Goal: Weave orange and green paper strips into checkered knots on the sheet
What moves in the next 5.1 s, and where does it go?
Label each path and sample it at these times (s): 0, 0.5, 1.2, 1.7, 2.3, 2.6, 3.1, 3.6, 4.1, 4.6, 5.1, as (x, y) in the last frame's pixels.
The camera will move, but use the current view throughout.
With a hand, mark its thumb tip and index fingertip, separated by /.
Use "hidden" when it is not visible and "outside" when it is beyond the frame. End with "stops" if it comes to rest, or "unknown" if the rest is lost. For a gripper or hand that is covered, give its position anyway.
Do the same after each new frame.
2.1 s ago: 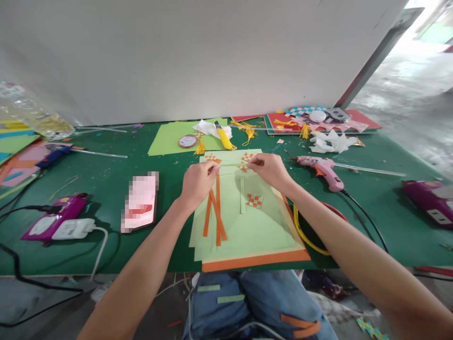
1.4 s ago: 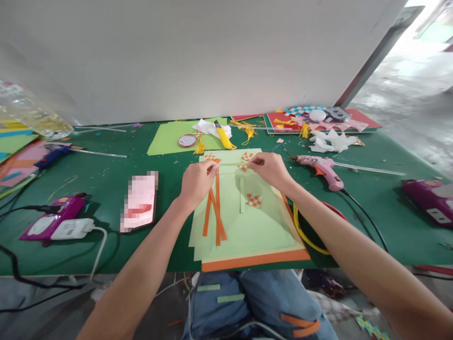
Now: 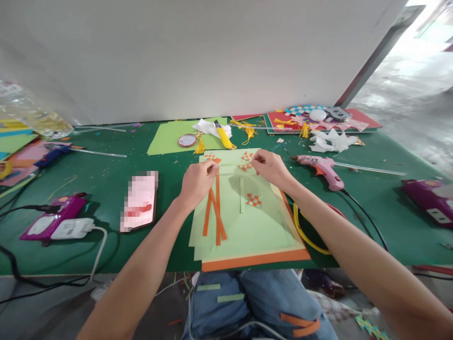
light green paper strip: hidden hidden hidden (203, 215) (205, 209) (209, 205) (231, 172) (258, 152) (249, 161) (242, 174) (236, 176)
orange paper strip: (217, 212) (217, 212) (217, 212) (217, 212) (217, 206) (221, 211) (210, 196) (205, 202) stops
orange paper strip: (209, 206) (209, 206) (209, 206) (199, 206) (197, 210) stops
left hand: (219, 166)/(219, 173) (216, 167)/(216, 173) (212, 172)/(212, 170) (210, 175)/(211, 173) (218, 168)/(217, 166) (231, 171)/(228, 170) (235, 175)/(233, 177) (231, 175)/(230, 179) (231, 171)/(232, 171) (232, 173)/(237, 174) (230, 173)/(237, 173)
right hand: (254, 163)/(255, 166) (252, 171)/(255, 175) (246, 168)/(247, 173) (246, 169)/(246, 175) (245, 169)/(245, 175) (234, 171)/(236, 171) (255, 147)/(256, 154) (289, 126)/(289, 137) (266, 135)/(266, 145) (240, 163)/(234, 160) (237, 178)/(235, 180)

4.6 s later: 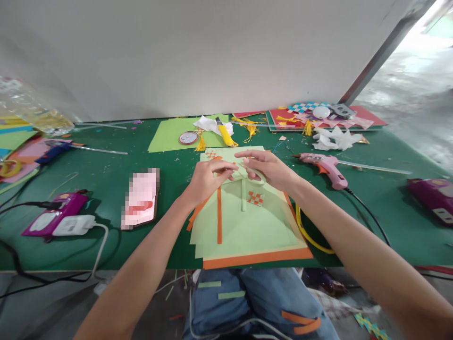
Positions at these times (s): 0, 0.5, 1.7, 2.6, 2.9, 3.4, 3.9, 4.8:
light green paper strip: (244, 172) (238, 173) (238, 173) (237, 172) (237, 172) (237, 173) (237, 171) (235, 167)
left hand: (234, 171)/(239, 171) (232, 170)/(239, 170) (238, 173)/(238, 171) (238, 175)/(240, 170) (238, 175)/(240, 171) (239, 175)/(241, 170) (239, 174)/(241, 167) (227, 163)/(229, 155)
right hand: (242, 160)/(236, 158) (239, 176)/(237, 177) (237, 175)/(239, 178) (238, 173)/(243, 178) (238, 173)/(241, 178) (238, 173)/(241, 178) (238, 173)/(242, 178) (240, 168)/(248, 171)

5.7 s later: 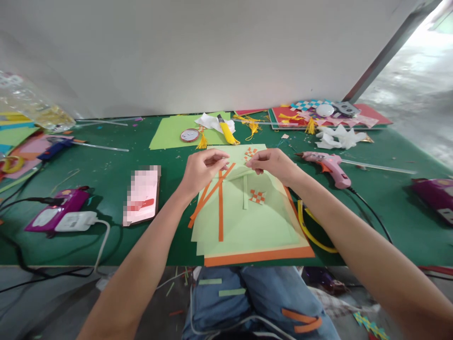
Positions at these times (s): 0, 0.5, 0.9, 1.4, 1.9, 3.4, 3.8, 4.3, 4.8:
light green paper strip: (237, 165) (237, 165) (237, 164) (237, 162) (237, 161) (237, 159) (239, 166) (232, 175) (228, 180)
left hand: (228, 160)/(230, 158) (230, 160)/(231, 159) (227, 158)/(228, 157) (224, 156)/(225, 156) (224, 156)/(224, 156) (221, 155)/(222, 154) (232, 157)/(238, 165) (243, 174)/(242, 183) (243, 173)/(242, 183)
right hand: (245, 165)/(250, 168) (246, 164)/(251, 168) (247, 164)/(254, 169) (248, 163)/(256, 169) (249, 162)/(256, 168) (253, 160)/(255, 163) (247, 165)/(243, 171) (245, 168)/(239, 171) (241, 168)/(238, 168)

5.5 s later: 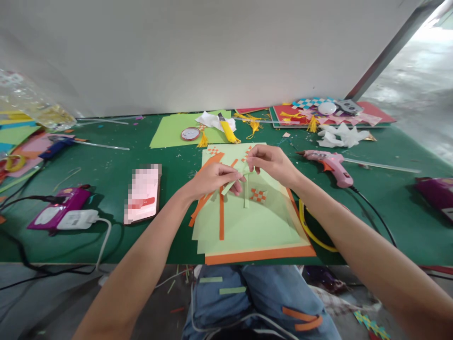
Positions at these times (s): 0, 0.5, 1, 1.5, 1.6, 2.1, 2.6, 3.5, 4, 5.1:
light green paper strip: (234, 180) (239, 175) (240, 174) (240, 174) (240, 174) (243, 171) (248, 166) (246, 167) (248, 164) (248, 184)
left hand: (246, 176)/(243, 189) (246, 174)/(245, 188) (242, 171)/(245, 186) (242, 171)/(241, 185) (242, 171)/(241, 186) (244, 174)/(242, 188) (246, 178)/(249, 189) (245, 180)/(246, 193) (245, 180)/(245, 193) (222, 176)/(233, 168)
right hand: (245, 159)/(249, 163) (240, 170)/(245, 174) (243, 169)/(247, 173) (242, 170)/(247, 174) (241, 173)/(243, 176) (242, 171)/(243, 174) (241, 169)/(248, 175) (252, 149)/(259, 159) (256, 144)/(264, 157) (251, 163)/(250, 166)

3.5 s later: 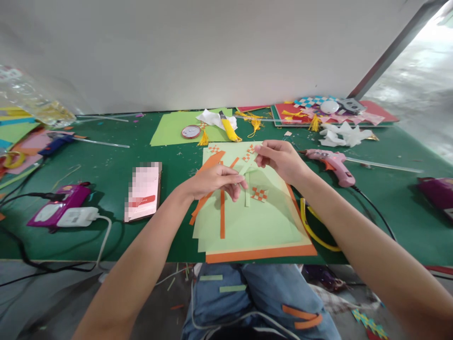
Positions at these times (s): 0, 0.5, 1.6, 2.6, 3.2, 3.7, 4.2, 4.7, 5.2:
light green paper strip: (248, 165) (250, 162) (250, 183) stops
orange paper strip: (210, 195) (210, 195) (214, 187) (239, 182) (244, 172) (257, 152) (264, 146) (275, 132) (267, 146)
orange paper strip: (201, 201) (201, 201) (201, 201) (215, 194) (225, 196) stops
orange paper strip: (222, 202) (222, 202) (222, 202) (222, 202) (228, 202) (233, 201) stops
left hand: (247, 178)/(247, 191) (247, 178)/(247, 191) (223, 175)/(234, 167) (241, 167)/(240, 147) (247, 175)/(246, 164) (248, 180)/(247, 175) (249, 184)/(250, 178) (239, 169)/(245, 161) (247, 167)/(247, 164)
right hand: (254, 147)/(261, 158) (258, 142)/(266, 155) (252, 162)/(251, 164) (242, 161)/(250, 168) (246, 155)/(250, 161) (263, 138)/(261, 142) (271, 131)/(269, 135) (289, 119)/(286, 123) (275, 129)/(272, 133)

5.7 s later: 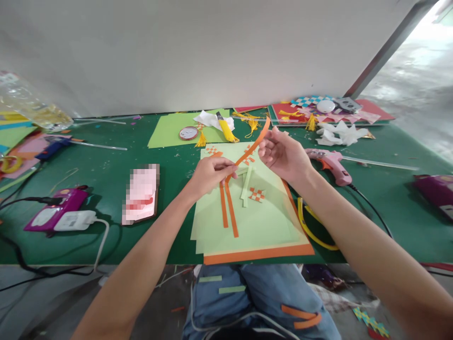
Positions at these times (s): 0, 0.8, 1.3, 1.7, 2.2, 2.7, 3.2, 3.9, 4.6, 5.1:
orange paper strip: (255, 146) (245, 145) (239, 152) (240, 144) (241, 159) (239, 158) (232, 156) (230, 158) (235, 157) (244, 157)
left hand: (239, 166)/(238, 174) (236, 166)/(233, 172) (241, 171)/(240, 169) (241, 170)/(239, 169) (240, 172)/(235, 171) (243, 171)/(241, 174) (237, 163)/(232, 166) (237, 165)/(232, 168) (241, 165)/(234, 169) (246, 172)/(243, 173)
right hand: (270, 127)/(264, 136) (261, 141)/(247, 149) (244, 157)/(246, 152) (243, 158)/(246, 156) (236, 168)/(248, 169) (238, 162)/(250, 165) (238, 175)/(241, 174) (257, 151)/(256, 154) (256, 154)/(249, 141) (237, 164)/(240, 171)

